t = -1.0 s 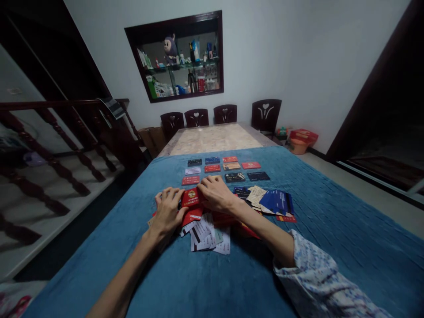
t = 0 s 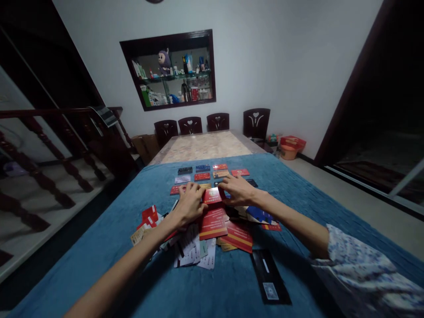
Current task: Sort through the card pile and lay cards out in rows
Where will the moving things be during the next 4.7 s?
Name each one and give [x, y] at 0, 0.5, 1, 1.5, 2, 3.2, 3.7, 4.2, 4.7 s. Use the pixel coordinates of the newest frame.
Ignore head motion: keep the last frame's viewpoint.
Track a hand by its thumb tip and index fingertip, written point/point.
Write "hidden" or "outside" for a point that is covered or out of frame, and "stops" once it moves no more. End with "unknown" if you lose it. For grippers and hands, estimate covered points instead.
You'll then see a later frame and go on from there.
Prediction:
red card with gold emblem: [212, 195] [231, 183] [241, 172] stops
left hand: [204, 205]/[207, 192] [222, 192]/[223, 183] [232, 179]/[232, 174] [234, 175]/[234, 171] [234, 175]/[234, 173] [234, 177]/[237, 175] [236, 186]/[241, 187] [244, 201]/[245, 203] [251, 227]/[258, 230]
right hand: [224, 200]/[221, 192] [242, 188]/[239, 182] [249, 177]/[247, 175] [249, 174]/[247, 170] [249, 174]/[246, 172] [247, 172]/[244, 169] [254, 177]/[248, 175] [256, 185]/[252, 187] [257, 200]/[253, 201]

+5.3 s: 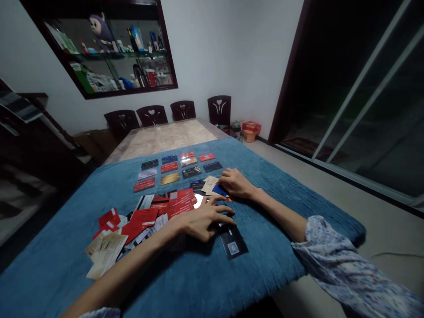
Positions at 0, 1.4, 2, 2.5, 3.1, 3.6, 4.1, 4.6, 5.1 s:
black card with QR code: [233, 240] [229, 234] [230, 232] [228, 232] [228, 227] [234, 211] [228, 199] [221, 191] [218, 190]
left hand: [214, 230]/[239, 231] [216, 228]/[238, 227] [214, 231]/[238, 231] [216, 231]/[236, 230] [215, 226]/[234, 229] [222, 217]/[231, 215] [221, 207]/[225, 208] [214, 202]/[219, 200] [211, 202]/[216, 201]
right hand: [221, 183]/[219, 185] [237, 233]/[232, 227] [229, 257]/[233, 229] [224, 258]/[233, 232] [230, 249]/[238, 247] [249, 219]/[247, 220] [232, 194]/[230, 194] [226, 195]/[226, 190] [225, 200]/[225, 200]

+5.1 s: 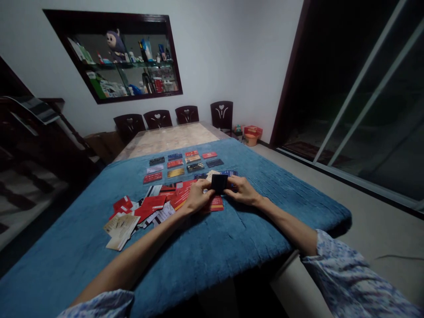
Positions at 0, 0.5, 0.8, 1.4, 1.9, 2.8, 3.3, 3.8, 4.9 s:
black card with QR code: [219, 183] [217, 180] [220, 181] [220, 184] [219, 183] [218, 182] [219, 175] [218, 165] [214, 163]
left hand: [213, 191]/[218, 191] [213, 189]/[217, 189] [207, 182]/[210, 178] [207, 189]/[216, 180] [205, 188]/[211, 178] [211, 193]/[214, 177] [210, 186]/[212, 175] [212, 172]/[212, 167] [209, 170]/[208, 167]
right hand: [226, 191]/[225, 190] [226, 184]/[224, 185] [228, 178]/[223, 179] [226, 183]/[220, 179] [227, 190]/[221, 177] [226, 189]/[220, 175] [227, 181]/[218, 171] [225, 170]/[218, 162] [222, 166]/[218, 163]

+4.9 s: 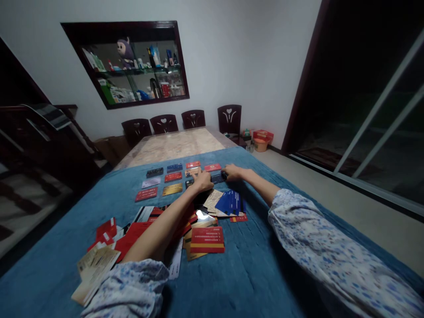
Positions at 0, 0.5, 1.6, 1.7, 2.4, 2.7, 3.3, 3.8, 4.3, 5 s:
blue card with white text: [227, 202] [227, 202] [236, 201] [236, 200] [235, 198] [235, 197] [233, 198] [232, 197] [229, 195] [228, 190]
left hand: [211, 186]/[211, 181] [211, 185]/[212, 181] [229, 207]/[237, 201] [229, 211]/[239, 206] [237, 214]/[233, 210] [232, 215]/[232, 210] [226, 216]/[227, 214] [225, 211]/[225, 212] [216, 195]/[223, 195] [213, 200]/[221, 185]
right hand: [227, 181]/[223, 177] [227, 181]/[222, 177] [243, 191]/[232, 190] [244, 192]/[232, 191] [246, 197]/[232, 191] [248, 201]/[232, 194] [244, 208]/[234, 200] [242, 205]/[236, 202] [239, 190]/[234, 191] [239, 194]/[230, 185]

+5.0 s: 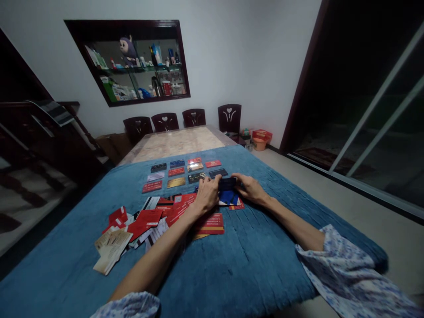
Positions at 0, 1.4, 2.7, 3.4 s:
blue card with white text: [227, 184] [221, 184] [188, 178] [180, 170]
left hand: [214, 191]/[221, 179] [211, 192]/[215, 181] [180, 186]/[183, 178] [173, 178]/[176, 172]
right hand: [237, 187]/[229, 179] [229, 190]/[224, 177] [196, 185]/[193, 175] [188, 175]/[186, 168]

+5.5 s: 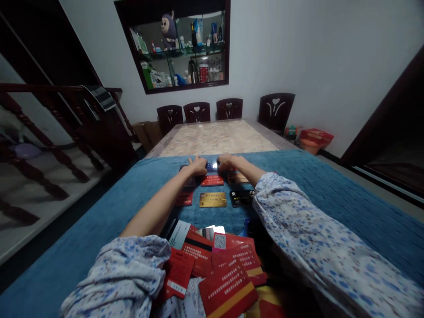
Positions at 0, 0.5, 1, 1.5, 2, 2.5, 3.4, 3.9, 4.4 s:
left hand: [203, 174]/[208, 169] [201, 173]/[205, 166] [208, 177]/[211, 174] [207, 190]/[214, 189] [208, 210]/[215, 211] [207, 245]/[216, 250] [225, 308]/[223, 280] [223, 301]/[227, 279] [217, 290]/[226, 281]
right hand: [221, 173]/[220, 169] [220, 168]/[217, 159] [225, 169]/[222, 171] [233, 183]/[228, 184] [236, 209]/[231, 209] [239, 236]/[235, 231] [243, 308]/[228, 268] [241, 306]/[237, 282] [240, 286]/[241, 274]

